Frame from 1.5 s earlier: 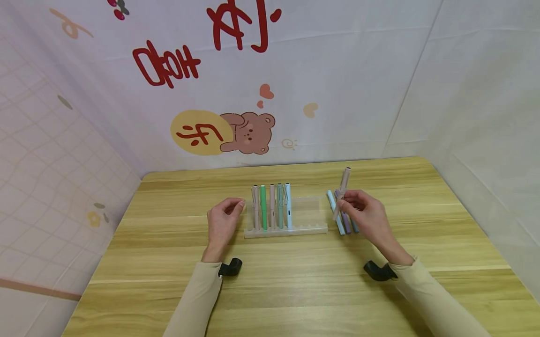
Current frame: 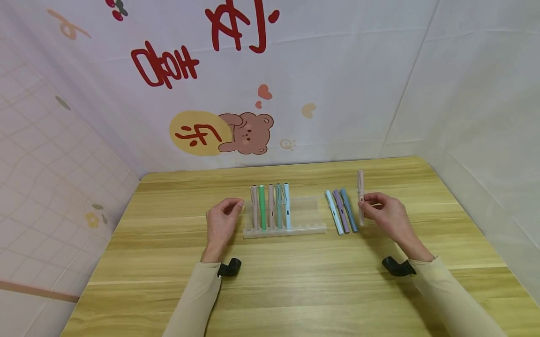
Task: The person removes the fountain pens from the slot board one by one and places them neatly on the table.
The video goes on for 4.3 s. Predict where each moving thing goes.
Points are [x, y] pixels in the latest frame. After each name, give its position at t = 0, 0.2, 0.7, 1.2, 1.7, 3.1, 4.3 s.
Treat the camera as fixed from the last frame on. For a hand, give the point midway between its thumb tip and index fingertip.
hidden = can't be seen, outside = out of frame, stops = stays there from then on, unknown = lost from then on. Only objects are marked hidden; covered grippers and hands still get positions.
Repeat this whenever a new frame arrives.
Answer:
beige fountain pen: [361, 197] [362, 196] [358, 200] [356, 204] [356, 207] stops
right hand: [363, 202] [364, 202] [362, 206] [360, 210] [358, 213] [361, 206] [325, 207]

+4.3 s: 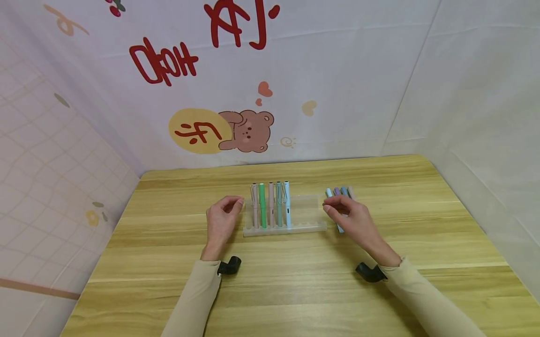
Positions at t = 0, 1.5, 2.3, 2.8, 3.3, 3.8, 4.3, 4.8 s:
light blue fountain pen: [288, 204] [288, 204] [288, 205] [289, 205] [293, 201] [296, 200] [304, 197] [313, 194]
right hand: [325, 206] [289, 211] [288, 214] [289, 214] [293, 209] [296, 208] [304, 206] [314, 203]

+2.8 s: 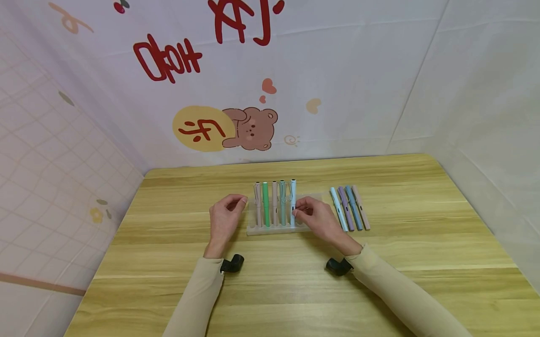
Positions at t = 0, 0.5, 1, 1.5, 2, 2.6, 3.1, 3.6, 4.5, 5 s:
light blue fountain pen: [293, 203] [297, 199] [301, 198] [308, 195] [318, 191] [332, 189] [346, 189] [357, 188] [369, 190] [370, 192]
right hand: [293, 212] [297, 207] [300, 206] [308, 204] [318, 201] [333, 199] [346, 198] [358, 196] [371, 196] [373, 197]

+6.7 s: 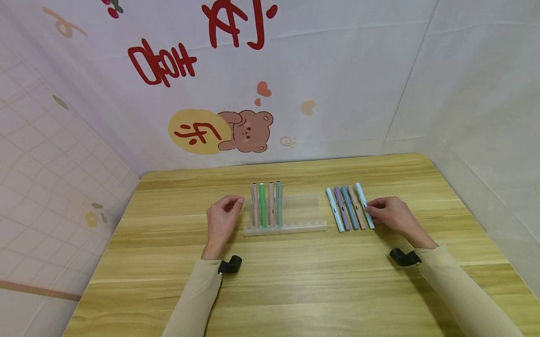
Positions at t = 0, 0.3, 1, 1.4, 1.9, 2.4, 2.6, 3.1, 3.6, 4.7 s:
right hand: [368, 209] [367, 210] [367, 210] [368, 210] [367, 201] [356, 197] [348, 198] [327, 203] [307, 208] [283, 212]

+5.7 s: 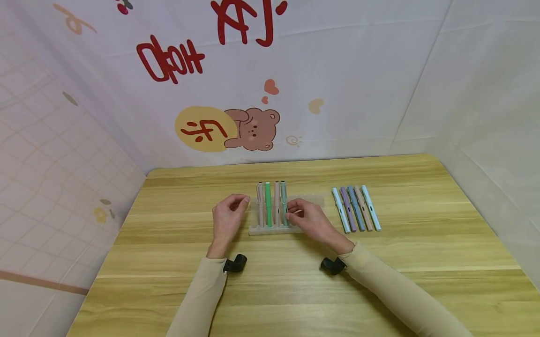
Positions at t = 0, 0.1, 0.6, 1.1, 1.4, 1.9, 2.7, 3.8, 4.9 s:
gray-green fountain pen: [284, 203] [284, 203] [285, 203] [288, 202] [291, 199] [297, 198] [317, 192] [350, 189] [378, 189]
right hand: [286, 213] [286, 214] [287, 214] [289, 210] [291, 207] [297, 205] [317, 202] [350, 198] [380, 197]

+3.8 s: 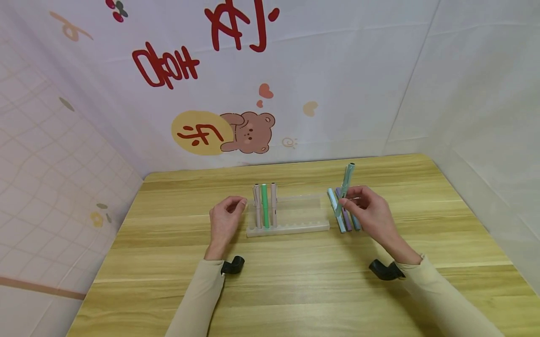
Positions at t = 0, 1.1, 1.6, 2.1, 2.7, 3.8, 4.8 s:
gray-green fountain pen: [344, 189] [372, 189] [375, 191] [376, 193] [377, 198] [375, 204] [373, 205]
right hand: [344, 198] [373, 197] [378, 196] [380, 199] [381, 202] [378, 208] [376, 211]

